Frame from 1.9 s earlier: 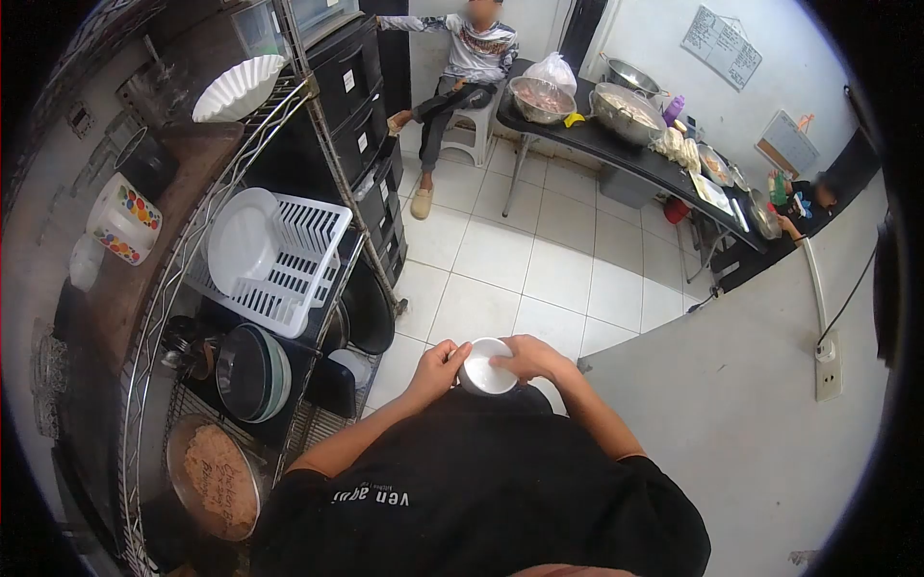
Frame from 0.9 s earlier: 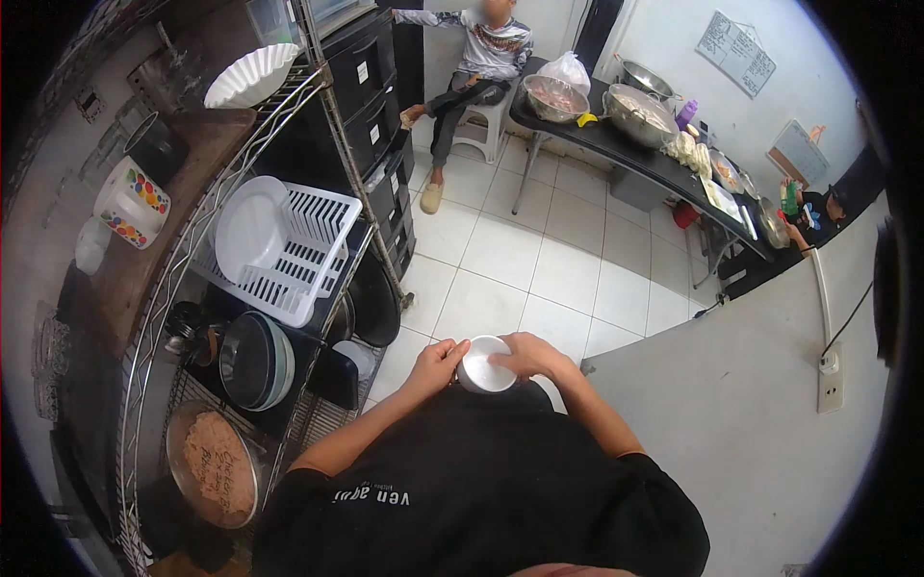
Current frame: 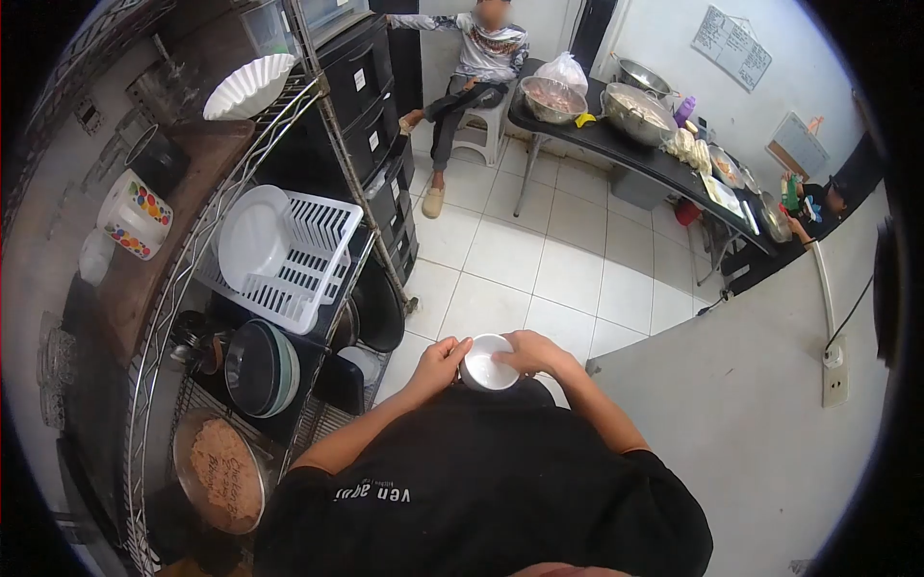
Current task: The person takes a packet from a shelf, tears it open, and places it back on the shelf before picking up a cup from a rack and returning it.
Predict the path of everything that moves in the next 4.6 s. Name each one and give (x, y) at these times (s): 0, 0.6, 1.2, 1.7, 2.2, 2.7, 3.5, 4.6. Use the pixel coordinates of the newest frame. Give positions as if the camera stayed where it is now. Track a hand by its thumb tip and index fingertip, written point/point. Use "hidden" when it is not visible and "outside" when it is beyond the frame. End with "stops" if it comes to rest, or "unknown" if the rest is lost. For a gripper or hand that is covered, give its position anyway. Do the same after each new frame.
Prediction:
white ceramic cup: (491, 362) (487, 364) (489, 365) (492, 364) (492, 363) (492, 365) (493, 364) (520, 347)
left hand: (468, 338)/(465, 358) (466, 340)/(464, 363) (468, 341)/(466, 362) (469, 340)/(465, 356) (467, 340)/(459, 347) (468, 343)/(464, 353) (457, 336)/(458, 350) (492, 318)/(492, 331)
right hand: (496, 354)/(502, 350) (492, 352)/(493, 343) (495, 354)/(500, 347) (500, 353)/(504, 348) (500, 354)/(502, 349) (499, 356)/(501, 349) (500, 354)/(502, 349) (529, 333)/(530, 328)

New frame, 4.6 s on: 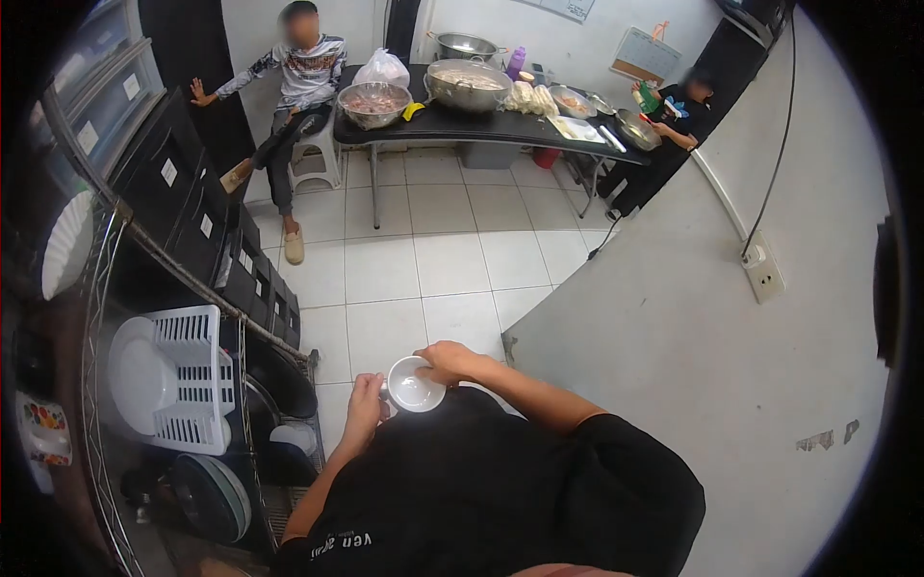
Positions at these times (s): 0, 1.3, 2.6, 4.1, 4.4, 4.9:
white ceramic cup: (416, 384) (458, 345) (203, 523) hidden hidden hidden
left hand: (376, 370)/(382, 381) (435, 329)/(432, 351) (242, 576)/outside unknown
right hand: (419, 368)/(419, 359) (464, 332)/(463, 322) (324, 427)/(302, 412) (170, 490)/(164, 483) unknown

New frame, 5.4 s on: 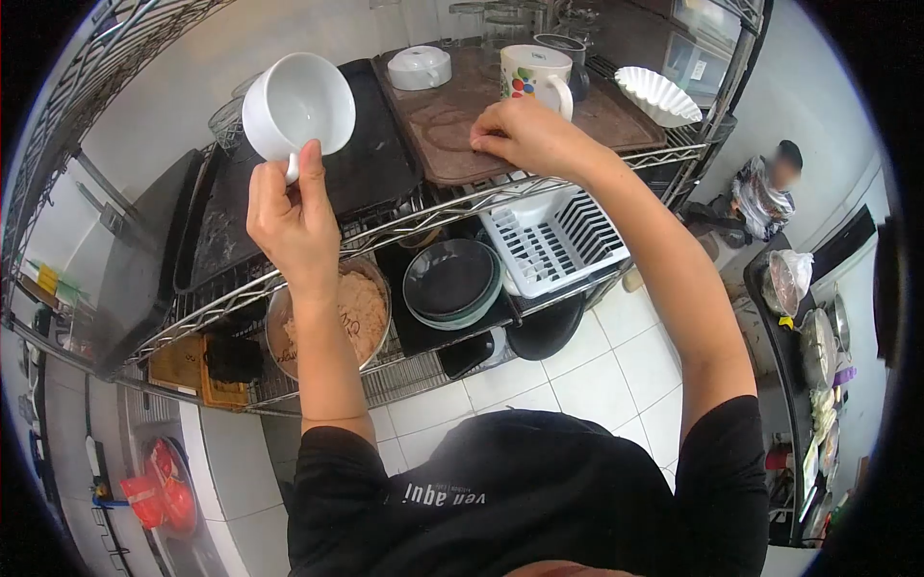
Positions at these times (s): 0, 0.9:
white ceramic cup: (299, 108) (491, 114)
left hand: (314, 143)/(307, 168) (468, 139)/(458, 125)
right hand: (478, 142)/(478, 135) (748, 342)/(745, 335)

